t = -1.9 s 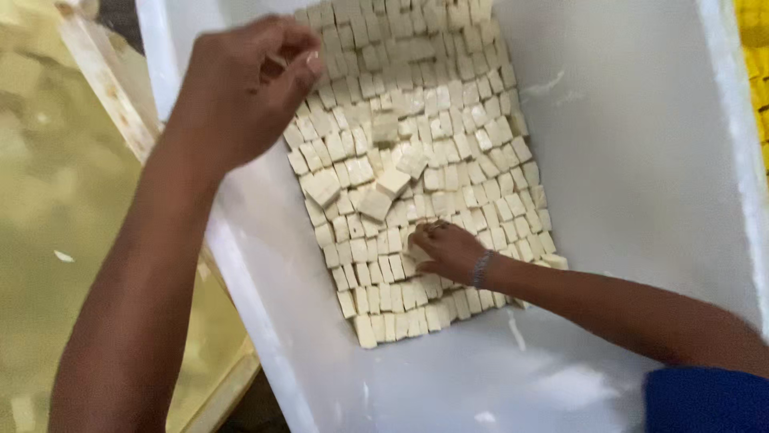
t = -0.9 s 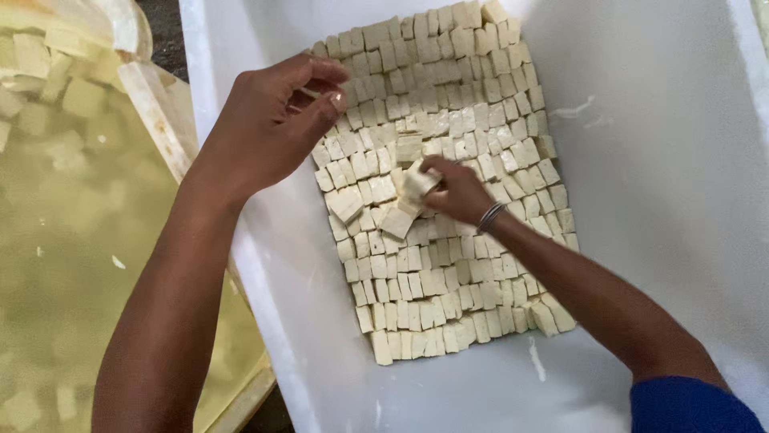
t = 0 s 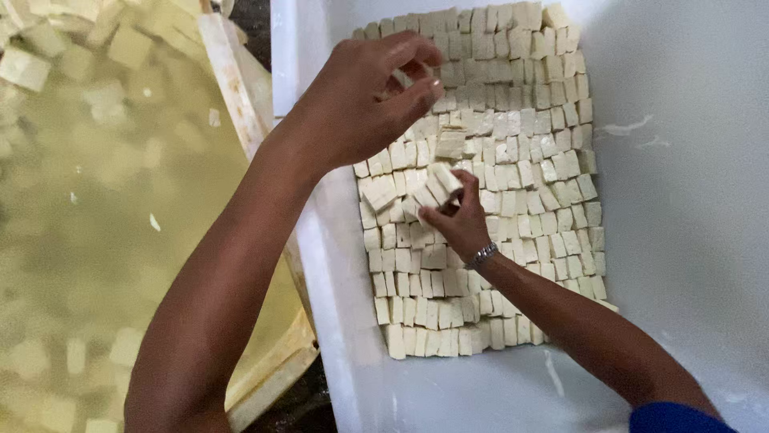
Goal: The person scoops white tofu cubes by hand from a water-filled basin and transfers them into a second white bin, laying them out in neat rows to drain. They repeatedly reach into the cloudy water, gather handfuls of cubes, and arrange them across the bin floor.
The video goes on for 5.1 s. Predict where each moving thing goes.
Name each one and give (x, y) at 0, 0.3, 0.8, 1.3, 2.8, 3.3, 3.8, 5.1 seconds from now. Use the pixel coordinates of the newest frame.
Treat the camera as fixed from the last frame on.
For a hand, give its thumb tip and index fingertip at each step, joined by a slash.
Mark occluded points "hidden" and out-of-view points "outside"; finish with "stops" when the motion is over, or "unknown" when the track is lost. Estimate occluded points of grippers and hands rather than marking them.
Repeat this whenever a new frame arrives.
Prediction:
small stack of white tofu cubes: (435, 190) (384, 182) (396, 166) (531, 327) (546, 349) (546, 349) hidden hidden
white tofu cube: (451, 143) (451, 143) (451, 143) (451, 143) (457, 135) (475, 345) hidden hidden
right hand: (422, 209)/(448, 174) (370, 202)/(391, 161) (390, 195)/(420, 142) (535, 354)/(507, 311) (458, 152)/(442, 130) (474, 362)/(476, 352) (486, 357)/(491, 345) (202, 106)/(225, 72)

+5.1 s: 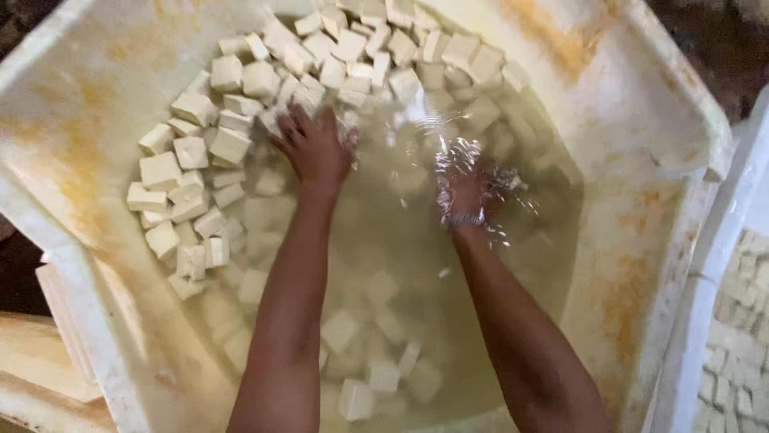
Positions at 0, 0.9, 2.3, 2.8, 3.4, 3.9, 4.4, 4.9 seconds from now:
handful of white tofu cubes: hidden hidden hidden (405, 208) (411, 222) (418, 224) (454, 216) (658, 109)
left hand: (359, 125)/(327, 94) (349, 118)/(328, 136) (391, 139)/(384, 142) (410, 152)/(410, 145) (432, 173)/(417, 172) (432, 178)/(417, 194) (471, 167)/(462, 175) outside/(610, 14)
right hand: (445, 173)/(477, 159) (427, 178)/(440, 159) (397, 195)/(411, 163) (405, 201)/(413, 179) (412, 182)/(401, 171) (415, 170)/(399, 162) (460, 153)/(440, 143) outside/(710, 29)

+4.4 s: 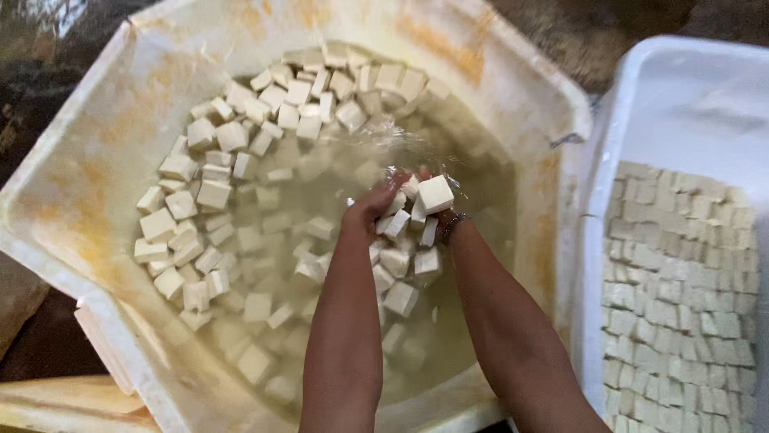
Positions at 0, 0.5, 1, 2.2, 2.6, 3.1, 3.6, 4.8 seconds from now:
handful of white tofu cubes: (415, 207) (513, 88) (732, 274) (667, 276) stops
left hand: (417, 162)/(417, 172) outside/(478, 25) (757, 207)/(692, 220) (335, 136)/(327, 148) (360, 167)/(349, 173) (365, 158)/(356, 163) unknown
right hand: (409, 153)/(392, 149) (585, 55)/(527, 27) outside/(731, 193) (422, 99)/(437, 96) (425, 124)/(450, 110) (427, 126)/(454, 115) (416, 127)/(463, 115) (387, 146)/(389, 143)

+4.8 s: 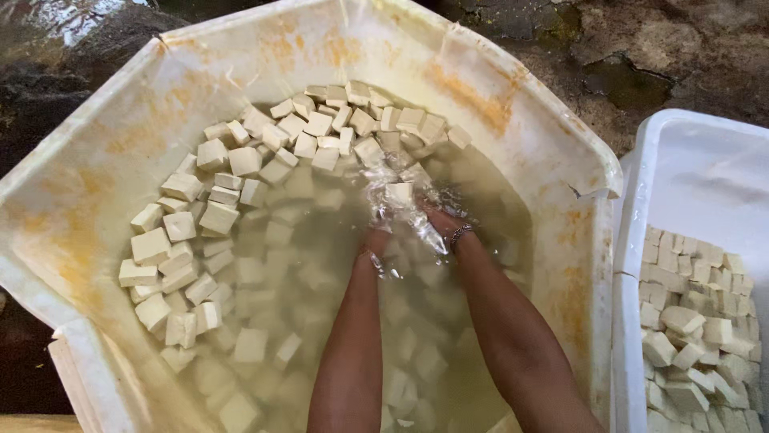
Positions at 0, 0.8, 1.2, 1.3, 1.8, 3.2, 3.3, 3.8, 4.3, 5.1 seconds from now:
handful of white tofu cubes: (402, 202) (403, 224) (404, 223) (406, 220) (430, 206) (670, 364) (631, 380) (631, 380) hidden hidden
right hand: (405, 190)/(404, 186) (397, 194)/(395, 184) (390, 187)/(391, 166) (391, 185)/(391, 163) (451, 162)/(428, 163) (709, 300)/(674, 294) (756, 271)/(709, 264) (440, 208)/(466, 208) (465, 230)/(493, 236) (440, 238)/(448, 248)

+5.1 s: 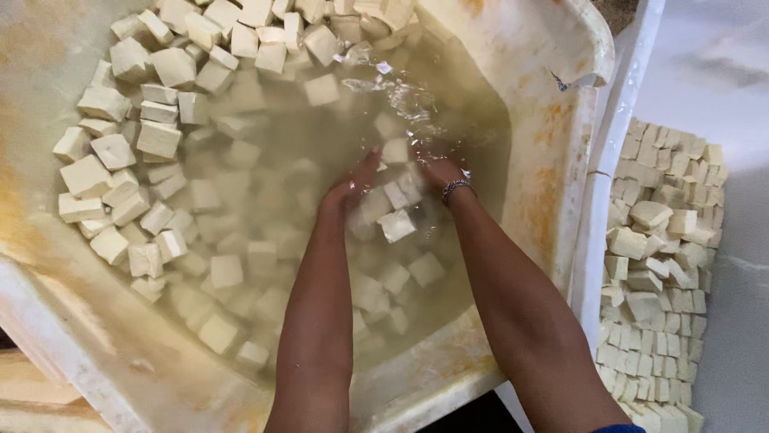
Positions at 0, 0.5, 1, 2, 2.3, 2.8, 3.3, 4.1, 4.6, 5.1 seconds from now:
handful of white tofu cubes: (396, 192) (396, 196) (398, 190) (407, 153) (451, 86) outside (645, 238) (641, 219) stops
left hand: (380, 141)/(383, 153) (389, 136)/(394, 150) (393, 137)/(399, 150) (408, 85)/(396, 97) outside/(405, 5) outside/(762, 111) (688, 185)/(650, 186) (335, 178)/(310, 182) (355, 204)/(330, 204) (344, 201)/(339, 211)
right hand: (408, 143)/(420, 153) (389, 139)/(391, 141) (392, 133)/(389, 133) (396, 83)/(380, 90) outside outside (714, 197)/(668, 199) (381, 146)/(402, 150) (386, 202)/(385, 203) (374, 202)/(374, 208)

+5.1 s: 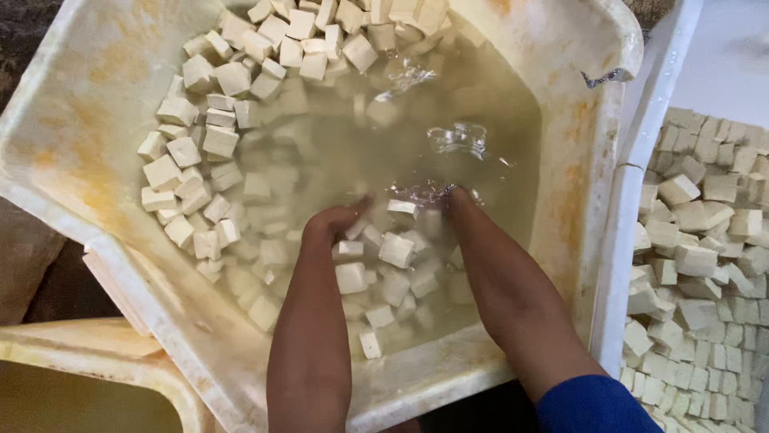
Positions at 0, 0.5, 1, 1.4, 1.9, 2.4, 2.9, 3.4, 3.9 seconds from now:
handful of white tofu cubes: (390, 235) (403, 229) (399, 216) (409, 211) (486, 93) outside outside outside outside
left hand: (378, 196)/(374, 207) (390, 187)/(396, 205) (379, 172)/(395, 196) (396, 160)/(424, 191) outside/(507, 32) outside/(754, 135) (722, 193)/(652, 182) (736, 265)/(711, 229) outside
right hand: (408, 199)/(408, 204) (402, 179)/(397, 189) (398, 160)/(387, 178) (400, 151)/(388, 175) outside/(451, 0) outside/(742, 136) outside (701, 319)/(690, 301) (716, 335)/(734, 316)

